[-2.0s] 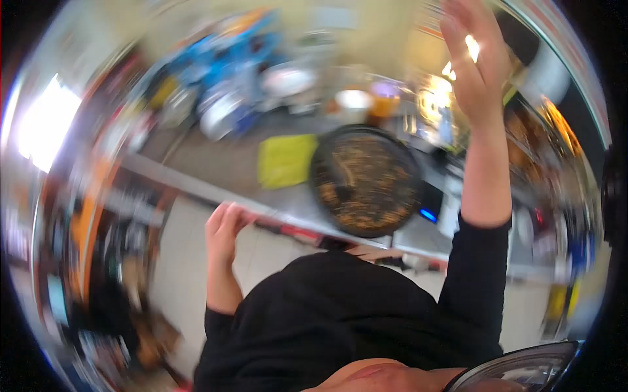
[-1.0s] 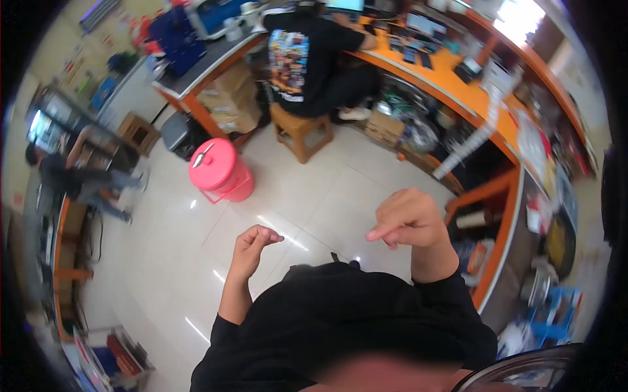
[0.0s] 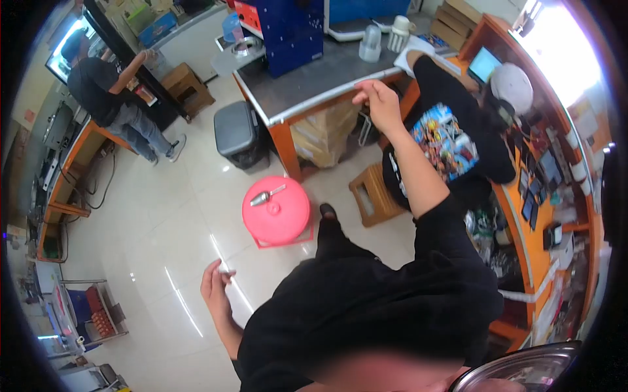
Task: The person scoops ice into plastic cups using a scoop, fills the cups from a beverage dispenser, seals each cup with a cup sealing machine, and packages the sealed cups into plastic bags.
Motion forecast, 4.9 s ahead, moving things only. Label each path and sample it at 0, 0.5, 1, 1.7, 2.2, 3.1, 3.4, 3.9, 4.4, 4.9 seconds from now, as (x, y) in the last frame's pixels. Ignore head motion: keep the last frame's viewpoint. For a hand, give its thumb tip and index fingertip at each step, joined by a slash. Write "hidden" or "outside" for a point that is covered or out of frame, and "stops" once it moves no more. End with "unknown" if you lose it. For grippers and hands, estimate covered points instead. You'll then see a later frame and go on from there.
clear plastic cup: hidden hidden hidden (251, 89) (231, 107) (273, 74) (256, 94) (209, 226) (227, 256) (239, 216)
clear plastic cup: hidden hidden hidden (255, 85) (238, 104) (277, 73) (260, 92) (230, 180) (224, 227) (252, 235)
stack of clear plastic cups: (370, 42) (369, 41) (372, 21) (276, 86) (363, 26) (363, 39) (363, 39) (363, 39) (363, 39) hidden
left hand: (215, 270)/(219, 262) (214, 177)/(209, 176) (218, 143)/(215, 141) (242, 108)/(245, 107) (223, 120)/(223, 119) (263, 77)/(269, 78) (243, 100)/(249, 101) (203, 242)/(202, 233) (219, 257)/(219, 246) (245, 229)/(247, 223)
right hand: (367, 86)/(359, 87) (363, 30)/(380, 25) (367, 13)/(384, 12) (274, 67)/(277, 63) (357, 18)/(376, 10) (284, 81)/(269, 73) (268, 99)/(253, 91) (234, 199)/(229, 170) (228, 244)/(222, 213) (253, 225)/(242, 205)

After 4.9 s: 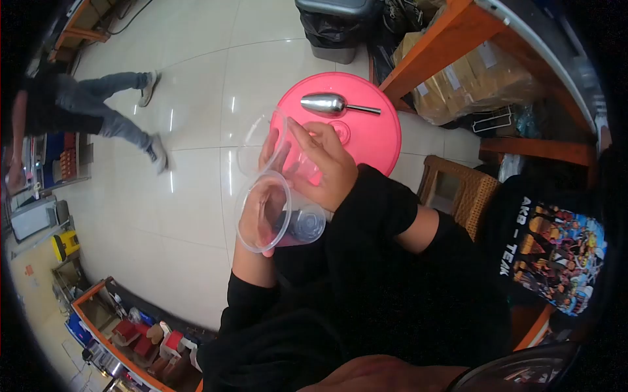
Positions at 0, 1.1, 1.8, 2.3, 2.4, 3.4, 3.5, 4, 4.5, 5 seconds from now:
metal ice scoop: (328, 104) (326, 105) (331, 92) outside outside hidden hidden hidden hidden (331, 177)
pink ice bucket lid: (337, 132) (337, 132) (333, 136) (321, 39) (332, 40) (331, 59) stops
clear plastic cup: (273, 147) (333, 270) (269, 261) (270, 252) (268, 252) (302, 231) (295, 228) (294, 210) (294, 210) (275, 202)
clear plastic cup: (280, 216) (293, 288) (252, 296) (256, 288) (255, 287) (286, 248) (282, 245) (287, 233) (285, 231) (279, 229)
left hand: (271, 192)/(283, 176) (274, 296)/(317, 284) (261, 300)/(279, 280) (270, 290)/(278, 272) (269, 288)/(275, 271) (274, 256)/(300, 232) (270, 254)/(295, 228) (284, 241)/(297, 217) (286, 233)/(295, 216) (282, 241)/(274, 204)
right hand: (293, 179)/(296, 120) (355, 117)/(353, 106) (328, 132)/(333, 119) (313, 23)/(317, 18) (322, 22)/(327, 19) (359, 157)/(357, 153) (353, 153)/(351, 149) (346, 137)/(347, 133) (341, 156)/(342, 154) (347, 174)/(350, 171)

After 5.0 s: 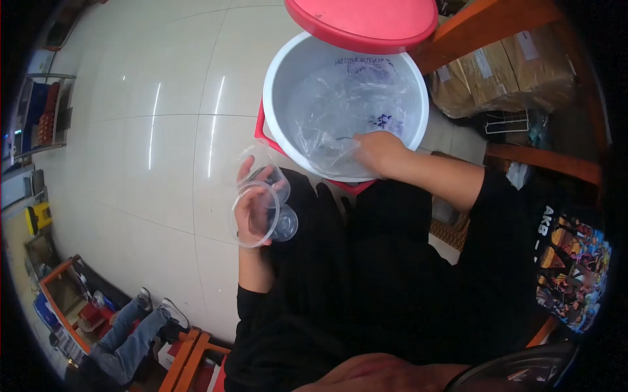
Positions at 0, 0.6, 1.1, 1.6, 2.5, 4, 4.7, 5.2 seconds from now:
metal ice scoop: (339, 152) (345, 156) (388, 88) (374, 83) hidden (392, 106) (361, 119) (358, 132)
clear plastic cup: (260, 173) (236, 153) (301, 122) (316, 128) (238, 191) (286, 134) (245, 159) (223, 181)
clear plastic cup: (263, 216) (269, 193) (317, 180) (335, 190) (272, 242) (304, 190) (274, 218) (255, 233)
left hand: (267, 234)/(259, 176) (298, 217)/(259, 162) (330, 202)/(317, 153) (347, 213)/(338, 160) (275, 214)/(221, 179) (320, 213)/(305, 163) (303, 238)/(275, 182) (286, 247)/(251, 195)
right hand: (361, 151)/(363, 148) (366, 156)/(372, 154) (421, 93)/(430, 108) (429, 90)/(446, 88) (354, 128)/(356, 123) (421, 116)/(429, 118) (385, 127)/(393, 127) (355, 124)/(356, 120)

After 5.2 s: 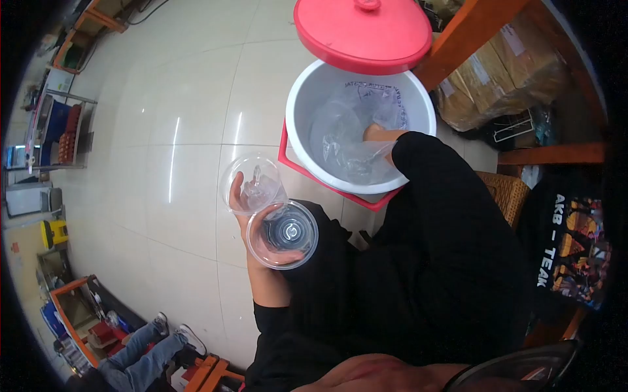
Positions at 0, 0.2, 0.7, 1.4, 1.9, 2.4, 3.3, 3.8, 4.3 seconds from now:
metal ice scoop: (372, 149) (372, 153) (369, 167) (425, 110) (449, 101) (464, 83) hidden hidden hidden
clear plastic cup: (254, 186) (251, 188) (279, 177) (340, 136) (405, 116) (365, 130) (249, 206) (258, 145) (336, 52)
clear plastic cup: (283, 234) (281, 236) (308, 245) (352, 187) (410, 181) (373, 202) (283, 252) (286, 211) (338, 128)
left hand: (312, 247)/(279, 199) (309, 251)/(275, 204) (333, 271)/(310, 202) (366, 216)/(357, 165) (414, 213)/(418, 157) (388, 231)/(381, 169) (306, 270)/(267, 226) (308, 241)/(264, 168) (338, 152)/(324, 66)
right hand: (369, 146)/(370, 143) (362, 156)/(362, 153) (392, 175)/(391, 166) (452, 117)/(456, 132) (494, 99)/(498, 99) (502, 107)/(501, 101) (365, 156)/(363, 150) (375, 147)/(375, 144) (391, 133)/(391, 130)

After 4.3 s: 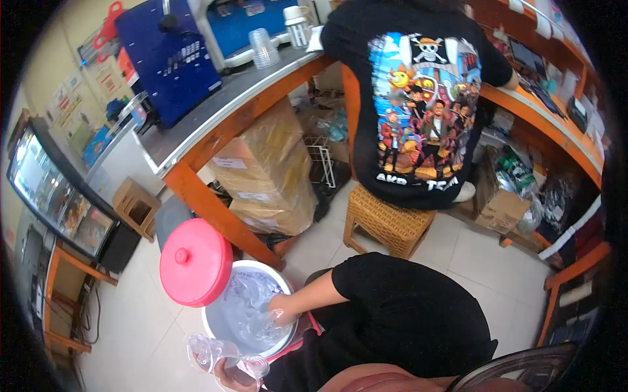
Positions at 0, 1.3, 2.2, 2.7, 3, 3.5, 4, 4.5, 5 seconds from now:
metal ice scoop: hidden hidden (237, 327) (230, 358) (253, 322) (263, 334) (272, 343) (279, 344) (253, 321)
clear plastic cup: (209, 352) (212, 360) (229, 355) (224, 349) (224, 373) outside outside (224, 388) (218, 369)
clear plastic cup: (245, 371) (246, 379) (257, 362) (256, 355) (255, 381) outside outside outside (249, 377)
left hand: (256, 378)/(214, 359) (263, 384)/(218, 367) (277, 364)/(246, 356) (274, 354)/(243, 349) (273, 377)/(241, 372) outside outside outside/(237, 383) (269, 374)/(236, 368)
right hand: (281, 321)/(280, 318) (275, 321)/(277, 315) (245, 300)/(257, 292) (235, 324)/(238, 311) (265, 305)/(264, 295) (291, 323)/(290, 319) (283, 328)/(284, 323) (290, 332)/(293, 323) (266, 301)/(276, 295)

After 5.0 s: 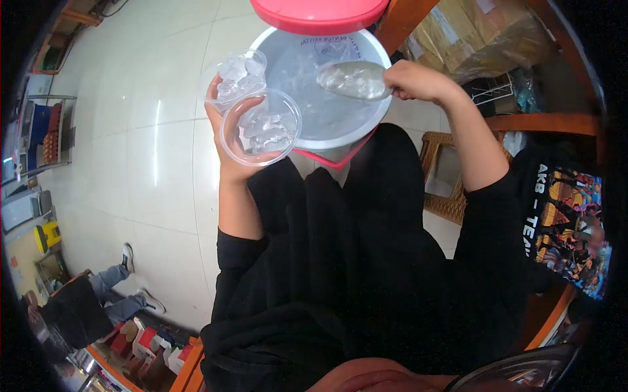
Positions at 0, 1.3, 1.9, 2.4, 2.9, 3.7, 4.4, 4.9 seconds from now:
metal ice scoop: (354, 80) outside (279, 4) (349, 25) (355, 39) stops
pink ice bucket lid: (319, 8) outside (316, 50) (321, 75) stops
clear plastic cup: (238, 79) (223, 88) (182, 151) (200, 134) (283, 60) hidden hidden hidden
clear plastic cup: (262, 127) (248, 151) (218, 210) (232, 204) (276, 138) hidden hidden hidden
left hand: (290, 151)/(261, 101) (275, 185)/(247, 116) (249, 231)/(207, 171) (246, 227)/(201, 162) (294, 148)/(264, 81) unknown
right hand: (382, 84)/(395, 93) outside (298, 25)/(300, 25) (362, 40)/(367, 38) (406, 148)/(436, 128) (407, 250)/(420, 230) unknown

